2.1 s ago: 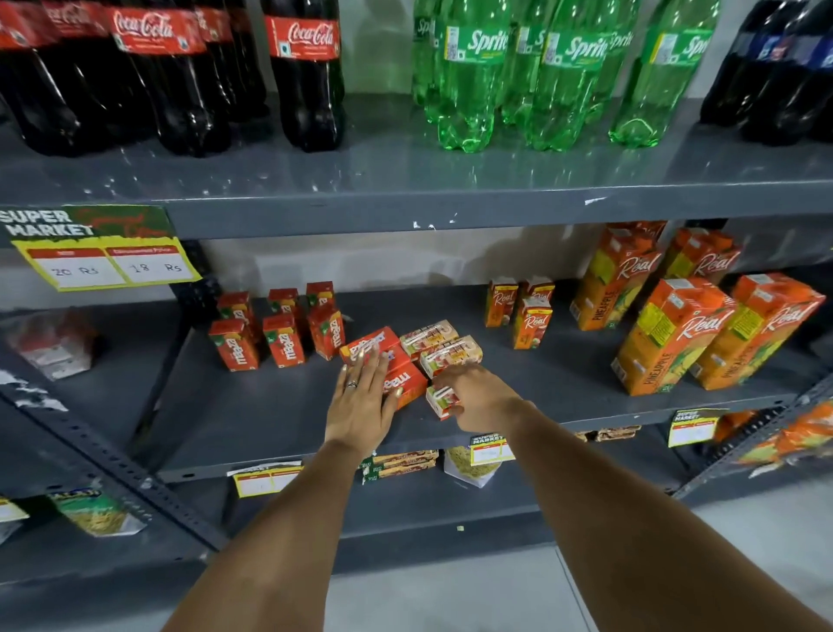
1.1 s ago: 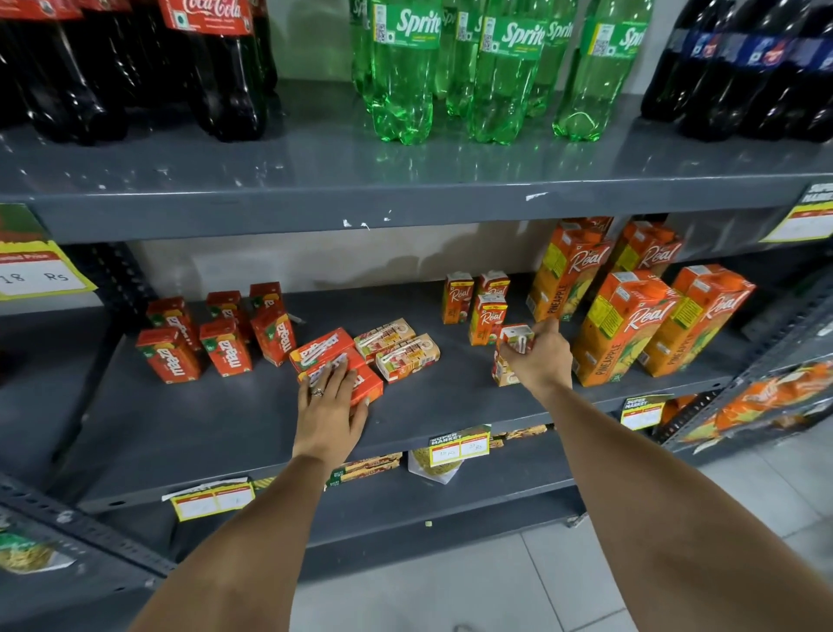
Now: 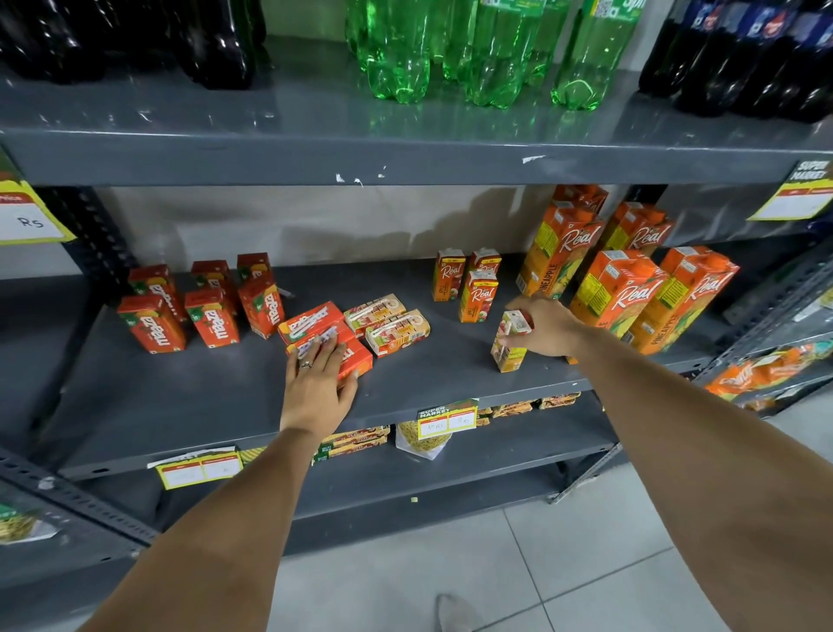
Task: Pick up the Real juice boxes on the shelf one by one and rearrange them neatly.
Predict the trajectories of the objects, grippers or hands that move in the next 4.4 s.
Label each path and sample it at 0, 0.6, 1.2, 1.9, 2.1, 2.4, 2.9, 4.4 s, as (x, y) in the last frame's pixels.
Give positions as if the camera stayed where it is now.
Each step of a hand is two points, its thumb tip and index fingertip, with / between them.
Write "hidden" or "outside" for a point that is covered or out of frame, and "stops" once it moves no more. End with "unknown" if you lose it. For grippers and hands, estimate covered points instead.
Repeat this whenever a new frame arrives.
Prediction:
small Real juice box: (510, 341) (509, 341) (509, 341) (500, 328) stops
small Real juice box: (397, 332) (397, 332) (397, 332) (388, 336) (379, 339) (382, 342) (425, 342) (465, 349)
right hand: (506, 343)/(508, 308) (511, 334)/(513, 308) (535, 330)/(511, 312) (406, 339)/(383, 318) (390, 349)/(368, 322) (384, 360)/(371, 319) (409, 339)/(399, 312) (457, 332)/(464, 308)

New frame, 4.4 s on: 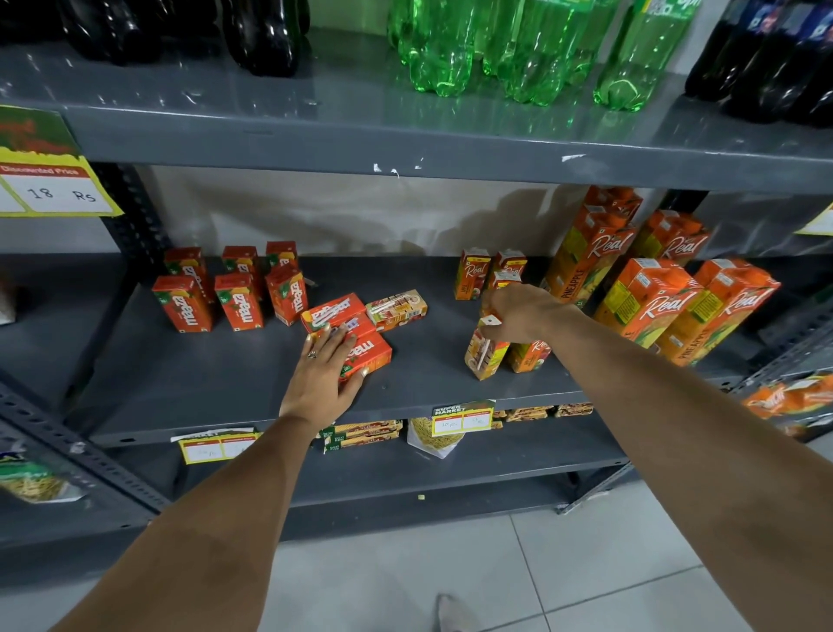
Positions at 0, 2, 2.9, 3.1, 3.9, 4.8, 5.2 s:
small Real juice box: (396, 309) (396, 309) (402, 326) (423, 334) (447, 349) stops
right hand: (479, 331)/(487, 308) (494, 311)/(466, 303) (382, 331)/(379, 312) (397, 324)/(396, 314) (448, 353)/(449, 320) (484, 328)/(440, 325) (454, 337)/(455, 313)

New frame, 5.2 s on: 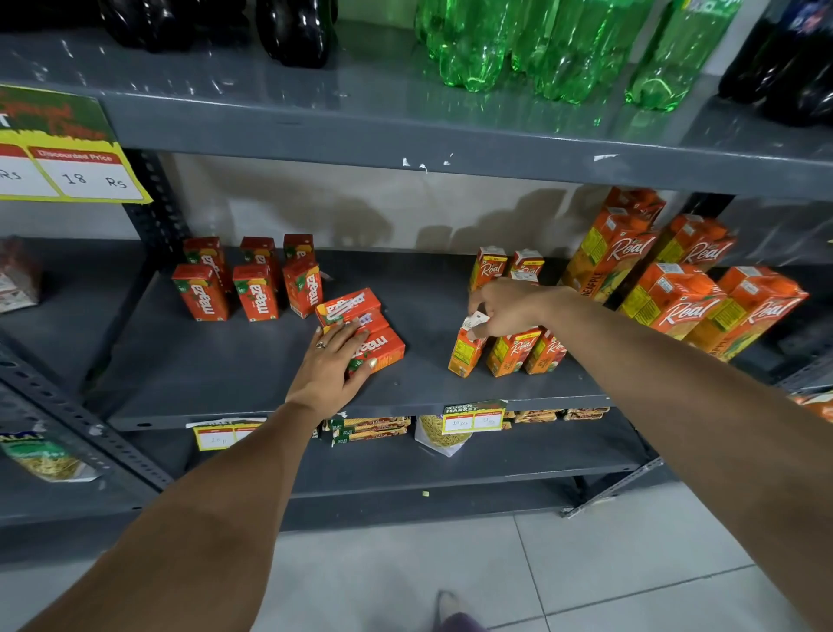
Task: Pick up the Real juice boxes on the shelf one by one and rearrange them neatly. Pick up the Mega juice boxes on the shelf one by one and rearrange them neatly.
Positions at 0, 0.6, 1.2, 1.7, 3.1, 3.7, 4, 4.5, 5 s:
small Real juice box: (469, 344) (470, 347) (454, 354) stops
red Maaza juice box: (379, 349) (379, 349) (379, 349) (367, 354) (361, 343) (365, 351) stops
left hand: (370, 359)/(363, 329) (369, 361)/(362, 329) (292, 357)/(286, 329) (229, 359)/(211, 332) (230, 357)/(207, 331) stops
right hand: (469, 336)/(470, 312) (474, 342)/(471, 317) (409, 325)/(416, 303) (381, 369)/(373, 337) (379, 337)/(344, 315) (373, 344)/(346, 315) (370, 350)/(347, 314) (376, 349)/(340, 339) (374, 351)/(337, 333)

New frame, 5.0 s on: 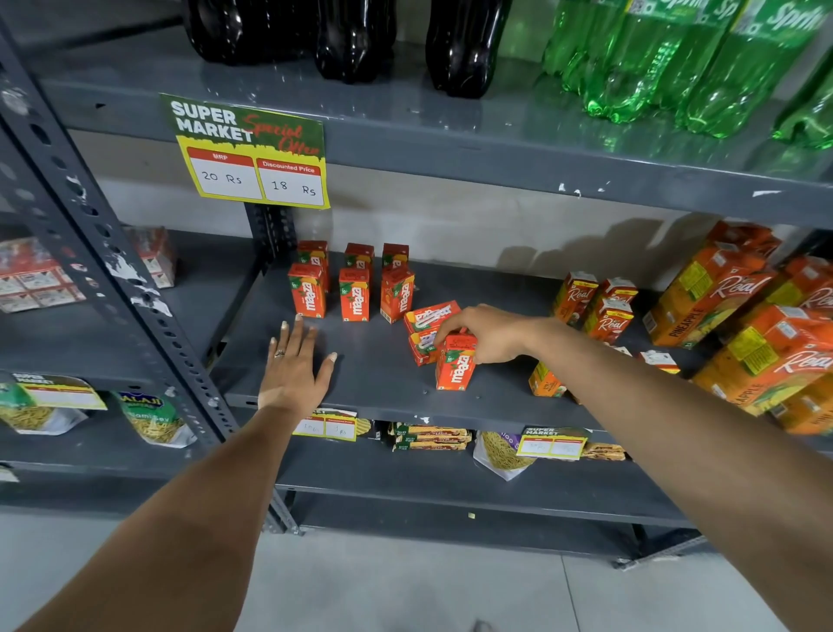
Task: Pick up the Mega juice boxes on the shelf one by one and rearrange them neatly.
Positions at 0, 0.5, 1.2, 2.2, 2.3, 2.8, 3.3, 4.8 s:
red Maaza juice box: (424, 344) (424, 344) (430, 352) (405, 340) (404, 341) (409, 354) (408, 349) (412, 358)
left hand: (330, 353)/(308, 325) (326, 353)/(308, 326) (321, 355)/(303, 326) (300, 356)/(287, 328) stops
right hand: (465, 362)/(431, 341) (437, 320)/(442, 319) (423, 365)/(401, 342) (390, 319)/(397, 315) (391, 322)/(405, 319) (391, 333)/(402, 320) (406, 338)/(389, 318) (414, 361)/(404, 330)

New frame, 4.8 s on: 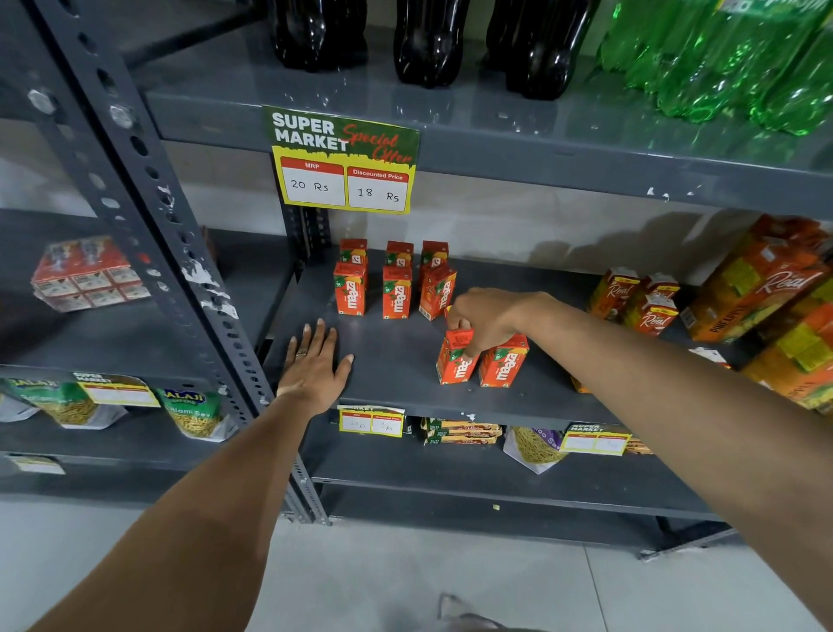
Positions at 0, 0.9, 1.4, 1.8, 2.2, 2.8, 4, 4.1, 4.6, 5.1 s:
red Maaza juice box: hidden (474, 317) (478, 327) (486, 317) (440, 301) (411, 343) (413, 348) (414, 348) (409, 353) (413, 355)
right hand: (464, 359)/(450, 329) (485, 314)/(476, 301) (469, 335)/(464, 317) (467, 325)/(475, 308) (433, 298)/(433, 273) (393, 339)/(406, 307) (432, 342)/(391, 322) (429, 342)/(394, 319) (414, 354)/(400, 321) (413, 357)/(407, 326)

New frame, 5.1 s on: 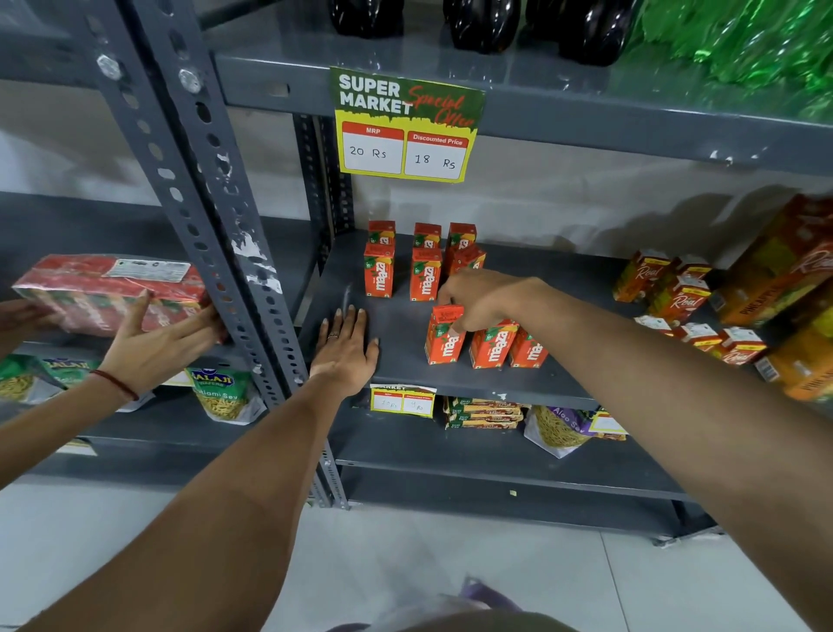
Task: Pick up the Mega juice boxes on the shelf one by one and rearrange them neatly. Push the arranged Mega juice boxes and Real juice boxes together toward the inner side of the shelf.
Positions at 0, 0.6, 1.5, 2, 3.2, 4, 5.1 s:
small Real juice box: (735, 348) (735, 348) (735, 348) (735, 348) (735, 348) (758, 351) (789, 376)
small Real juice box: (696, 337) (696, 337) (696, 337) (696, 337) (696, 337) (768, 346) (809, 370)
small Real juice box: (653, 326) (653, 326) (653, 326) (653, 326) (653, 326) (725, 340) (768, 364)
red Maaza juice box: (528, 349) (532, 339) (497, 339) (437, 344) (432, 349) stops
red Maaza juice box: (493, 344) (493, 344) (466, 335) (402, 340) (400, 348) stops
red Maaza juice box: (445, 335) (446, 334) (433, 333) (367, 337) (365, 345) stops
left hand: (373, 337)/(359, 309) (432, 378)/(428, 325) (454, 355)/(440, 333) (387, 363)/(386, 343) (482, 298)/(483, 279) (679, 375)/(652, 345) (714, 394)/(673, 365)
right hand: (448, 335)/(440, 305) (525, 354)/(537, 291) (474, 361)/(481, 339) (414, 366)/(421, 343) (581, 357)/(561, 303) (706, 373)/(699, 344) (728, 394)/(714, 367)

